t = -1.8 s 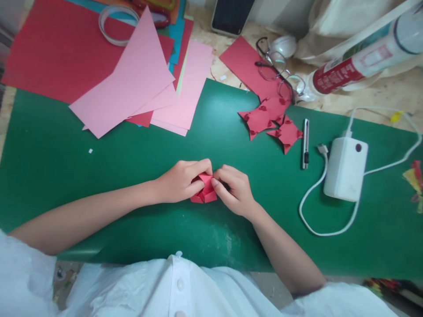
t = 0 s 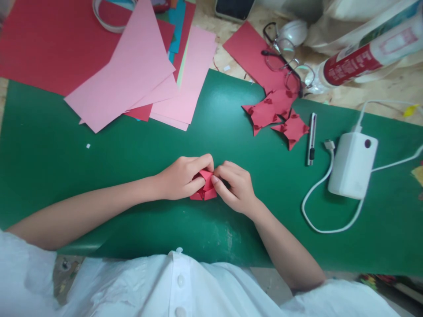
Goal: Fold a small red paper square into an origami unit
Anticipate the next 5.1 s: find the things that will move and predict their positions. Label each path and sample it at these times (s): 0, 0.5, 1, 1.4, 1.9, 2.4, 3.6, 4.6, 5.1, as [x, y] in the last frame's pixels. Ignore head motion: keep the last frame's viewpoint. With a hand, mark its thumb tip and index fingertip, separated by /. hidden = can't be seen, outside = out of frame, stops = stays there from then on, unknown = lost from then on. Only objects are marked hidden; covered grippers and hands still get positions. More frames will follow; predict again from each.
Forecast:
left hand: [201, 174]/[205, 176] [201, 174]/[205, 176] [202, 175]/[205, 176] [201, 174]/[206, 176] [202, 172]/[206, 175] [203, 172]/[206, 174] [205, 166]/[212, 173] [211, 171]/[217, 168] [209, 174]/[223, 164]

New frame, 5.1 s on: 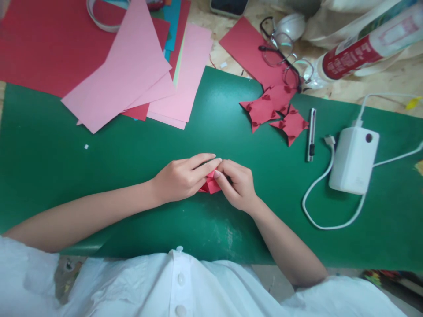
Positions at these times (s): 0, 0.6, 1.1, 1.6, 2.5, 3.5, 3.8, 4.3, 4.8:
left hand: [207, 172]/[221, 162] [215, 170]/[224, 165] [212, 171]/[203, 179] [217, 178]/[194, 183] [215, 173]/[195, 180] [213, 175]/[190, 181] stops

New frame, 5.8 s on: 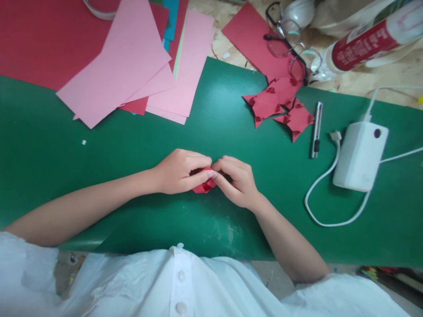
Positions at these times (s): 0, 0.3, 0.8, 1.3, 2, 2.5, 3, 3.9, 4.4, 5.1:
small folded red paper: [204, 181] [204, 181] [204, 182] [204, 183] [204, 183] [203, 184] [203, 184] [205, 184] [205, 183] [207, 167]
left hand: [214, 171]/[193, 178] [214, 171]/[193, 178] [213, 170]/[194, 178] [213, 171]/[194, 178] [213, 171]/[195, 179] [213, 171]/[195, 178] [213, 171]/[195, 179] [216, 171]/[196, 179] [217, 166]/[195, 175] [213, 153]/[192, 167]
right hand: [209, 170]/[213, 179] [208, 171]/[212, 179] [208, 171]/[212, 179] [208, 171]/[211, 180] [209, 171]/[212, 179] [209, 172]/[212, 180] [208, 172]/[214, 180] [208, 171]/[213, 179] [210, 171]/[224, 185] [215, 162]/[217, 168]

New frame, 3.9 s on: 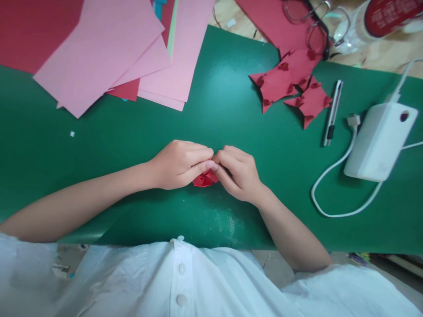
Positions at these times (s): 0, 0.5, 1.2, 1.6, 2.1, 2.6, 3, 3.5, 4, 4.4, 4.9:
small folded red paper: [206, 177] [206, 175] [208, 158] [208, 160] [207, 157] [211, 154] stops
left hand: [217, 162]/[196, 171] [218, 158]/[195, 167] [214, 143]/[192, 159] [202, 141]/[207, 148] [201, 139]/[204, 143] [209, 155]/[209, 158] [211, 169]/[215, 161] [216, 183]/[212, 160] [213, 182]/[212, 161] [215, 177]/[212, 162] [211, 172]/[214, 155]
right hand: [208, 162]/[214, 171] [211, 162]/[227, 177] [216, 153]/[218, 159] [212, 162]/[213, 160] [217, 159]/[210, 156] [219, 153]/[213, 154] [218, 153]/[217, 154] [219, 152]/[221, 155] [221, 151]/[220, 153] [218, 149]/[220, 151] [217, 146]/[220, 152]

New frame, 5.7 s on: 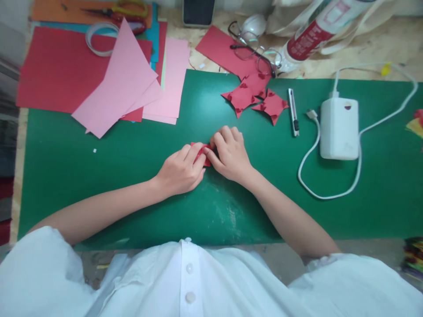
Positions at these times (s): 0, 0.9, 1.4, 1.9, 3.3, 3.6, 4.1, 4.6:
small folded red paper: [202, 154] [202, 152] [204, 139] [205, 135] stops
left hand: [203, 165]/[203, 152] [203, 162]/[201, 152] [202, 151]/[206, 140] [201, 144]/[210, 138] [202, 142]/[206, 137] [201, 141]/[210, 135] stops
right hand: [206, 146]/[210, 146] [204, 144]/[208, 140] [208, 136]/[212, 135] [210, 138]/[214, 136] [213, 135]/[216, 140] [214, 135]/[218, 142] [212, 140]/[217, 145] [213, 138]/[213, 141]

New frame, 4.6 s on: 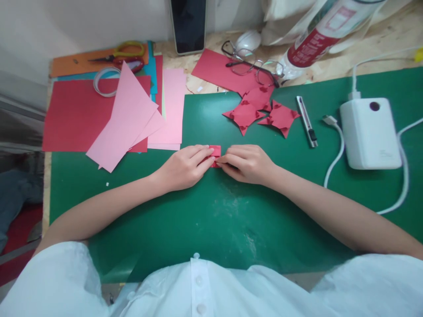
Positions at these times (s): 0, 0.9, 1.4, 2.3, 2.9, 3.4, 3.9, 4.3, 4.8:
right hand: [218, 161]/[219, 162] [217, 168]/[221, 165] [219, 167]/[225, 168] [218, 164]/[228, 169] [218, 163]/[227, 168] [217, 164]/[227, 167] [218, 163]/[224, 165] stops

